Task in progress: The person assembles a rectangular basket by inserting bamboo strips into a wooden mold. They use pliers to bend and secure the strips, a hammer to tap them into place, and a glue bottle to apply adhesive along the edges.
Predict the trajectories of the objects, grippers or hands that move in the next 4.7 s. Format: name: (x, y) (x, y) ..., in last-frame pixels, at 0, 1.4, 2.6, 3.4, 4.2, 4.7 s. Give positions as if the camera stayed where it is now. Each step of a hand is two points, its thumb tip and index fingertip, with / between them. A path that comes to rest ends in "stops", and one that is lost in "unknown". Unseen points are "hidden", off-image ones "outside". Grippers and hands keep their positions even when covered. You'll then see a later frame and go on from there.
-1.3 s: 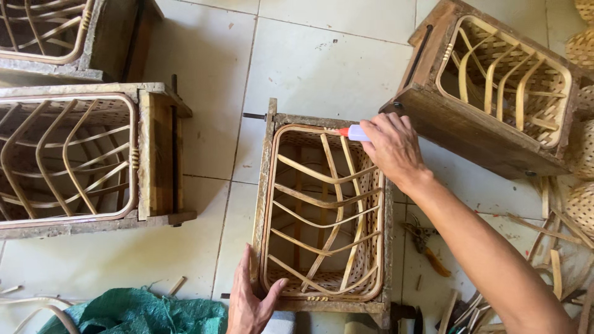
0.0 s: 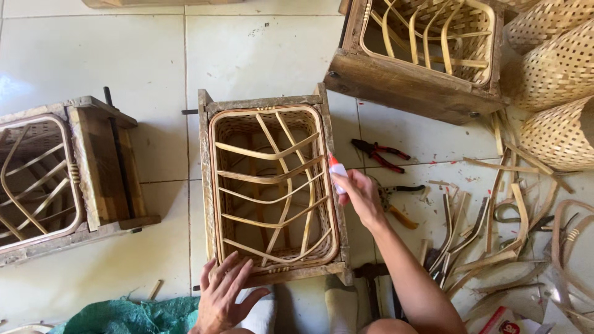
small glue bottle with red nozzle: (338, 173) (346, 196) (350, 259) (362, 278) (344, 282) (329, 291)
weathered wooden mold with basket: (274, 186) (273, 190) (269, 197) (271, 185) (274, 188) (274, 190)
left hand: (265, 290)/(248, 261) (267, 292)/(249, 258) (266, 297)/(248, 267) (244, 296)/(208, 270) stops
right hand: (338, 177)/(340, 186) (346, 203)/(347, 206) (350, 264)/(352, 271) (366, 288)/(367, 267) (352, 292)/(348, 274) (336, 301)/(332, 282)

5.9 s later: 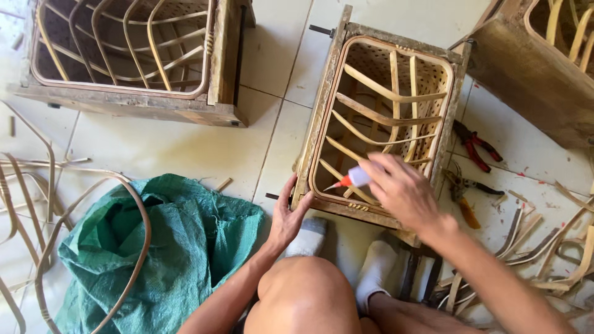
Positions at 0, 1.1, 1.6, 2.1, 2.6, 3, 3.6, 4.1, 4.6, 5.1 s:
small glue bottle with red nozzle: (356, 177) (339, 98) (338, 92) (464, 211) (438, 228) (441, 223) (436, 226) stops
weathered wooden mold with basket: (382, 128) (376, 131) (375, 135) (361, 130) (353, 130) (363, 120) (375, 133) (375, 133) (348, 128) (303, 69)
grayish wooden mold with basket: (130, 46) (130, 46) (130, 46) (130, 46) (130, 46) (130, 46) (130, 46) outside outside outside
left hand: (310, 196)/(296, 174) (307, 188)/(292, 172) (309, 187)/(294, 169) (299, 183)/(290, 168) (296, 193)/(291, 178) (304, 190)/(298, 171) (164, 116)/(150, 118) (130, 22)/(100, 60) (267, 102)/(249, 63) (232, 158)/(195, 139)
right hand: (370, 182)/(366, 164) (342, 87)/(335, 83) (346, 78)/(336, 73) (450, 216)/(458, 207) (430, 227)/(441, 218) (432, 233)/(449, 227) (394, 221)/(418, 195) (384, 202)/(408, 188) (373, 203)/(398, 190) (279, 197)/(282, 156)

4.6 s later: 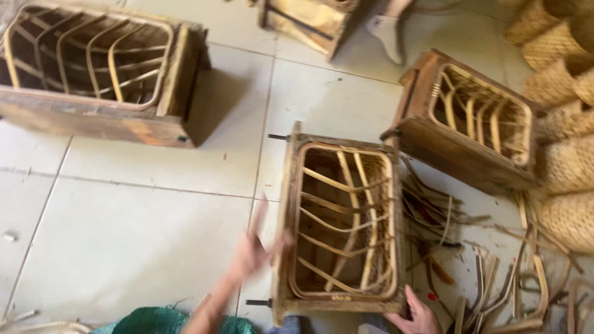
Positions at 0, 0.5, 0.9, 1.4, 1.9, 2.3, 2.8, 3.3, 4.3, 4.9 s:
weathered wooden mold with basket: (342, 225) (302, 195) (301, 194) (295, 213) (287, 229) (278, 229) (279, 237) (272, 233) (299, 235) (317, 230)
red and black pliers: (418, 206) (418, 206) (418, 206) (418, 206) (418, 206) (418, 206) (418, 206) (418, 206) (446, 210) (377, 212)
left hand: (275, 233)/(253, 198) (255, 306)/(214, 293) (234, 288)/(214, 276) (194, 275)/(204, 272) (193, 283)/(195, 279) (195, 214)/(196, 209) (219, 222)/(218, 216) (213, 222)/(210, 217) (224, 216)/(218, 209) (239, 205)/(235, 198)
right hand: (385, 303)/(402, 282) outside/(299, 287) (396, 200)/(404, 180) (385, 247)/(389, 250) (427, 322)/(426, 308) outside (483, 331)/(487, 321) (500, 298)/(498, 290) (451, 229)/(459, 207) (390, 231)/(373, 228)

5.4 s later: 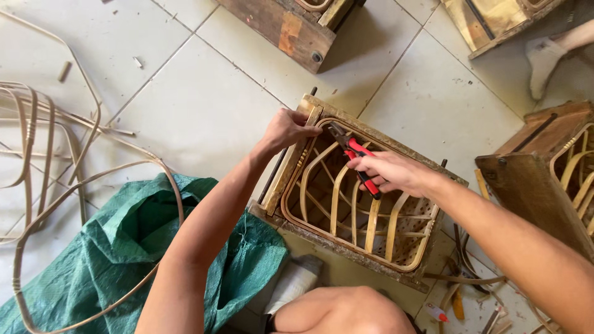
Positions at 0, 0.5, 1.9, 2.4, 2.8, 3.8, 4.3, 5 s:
small glue bottle with red nozzle: (436, 313) (436, 313) (436, 313) (436, 313) (436, 313) (436, 313) (436, 313) (415, 167)
weathered wooden mold with basket: (357, 195) (360, 192) (364, 192) (368, 189) (365, 193) (344, 192) (325, 179) (355, 193)
red and black pliers: (355, 156) (354, 147) (311, 228) (307, 226) (388, 241) (414, 290) (399, 289) (399, 289)
left hand: (318, 131)/(314, 125) (319, 130)/(313, 123) (283, 219)/(241, 199) (285, 218)/(252, 200) (278, 219)/(256, 202) (257, 197)/(257, 202) (250, 189)/(252, 196) (285, 157)/(282, 150)
right hand: (362, 165)/(351, 166) (355, 153)/(353, 162) (330, 250)/(341, 251) (325, 245)/(331, 238) (406, 270)/(399, 263) (410, 314)/(416, 310) (435, 326)/(454, 325) (413, 180)/(425, 159)

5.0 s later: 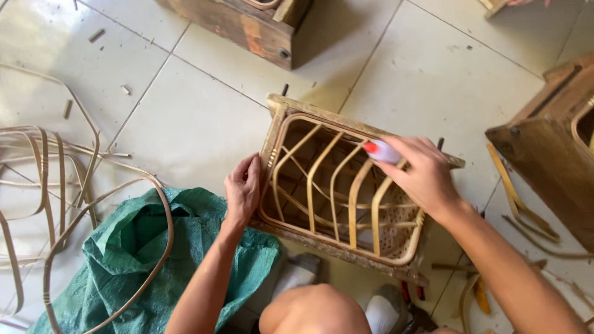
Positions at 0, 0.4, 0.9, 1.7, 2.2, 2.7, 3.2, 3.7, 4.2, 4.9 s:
small glue bottle with red nozzle: (381, 151) (326, 113) (315, 111) (322, 116) (304, 111) (411, 156) (465, 323) (449, 321) (456, 331) outside
weathered wooden mold with basket: (345, 187) (337, 180) (330, 177) (338, 184) (330, 184) (338, 186) (321, 177) (331, 186) (355, 201) (236, 129)
left hand: (259, 160)/(259, 154) (255, 159)/(256, 154) (254, 157)/(255, 153) (254, 159)/(256, 155) (252, 159)/(253, 155) (253, 162)/(255, 158) (258, 182)/(253, 170) (264, 206)/(252, 189) (269, 199)/(259, 194) (175, 152)/(162, 128)
right hand: (383, 165)/(389, 141) (333, 122)/(329, 104) (329, 118)/(319, 100) (331, 123)/(329, 107) (319, 108)/(315, 102) (405, 171)/(418, 155) (454, 314)/(469, 315) (427, 303)/(443, 299) (402, 282)/(424, 259) (299, 234)/(301, 191)

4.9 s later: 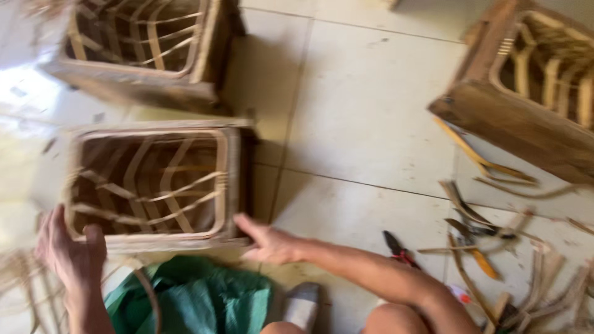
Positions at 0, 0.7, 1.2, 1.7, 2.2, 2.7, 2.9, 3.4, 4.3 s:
weathered wooden mold with basket: (153, 186) (182, 176) (174, 190) stops
reddish-brown wooden mold with basket: (529, 83) (565, 61) (525, 112) (416, 189) (398, 186) (405, 203) (404, 208) (385, 202) (387, 221)
dark metal hammer: (421, 306) (421, 306) (421, 306) (421, 306) (420, 317) (418, 326) (418, 326) (437, 329) (403, 291)
left hand: (98, 231)/(76, 215) (238, 222)/(241, 208) (263, 216)/(249, 199) (331, 230)/(337, 195) (350, 252)/(336, 224) (331, 259)/(326, 239) (340, 263)/(333, 243) (338, 268)/(335, 245) (324, 272)/(329, 257)
right hand: (245, 261)/(237, 219) (453, 66)/(489, 59) (411, 137)/(424, 149) (349, 251)/(362, 241) (421, 290)/(427, 283) outside outside outside (410, 313)/(411, 303)

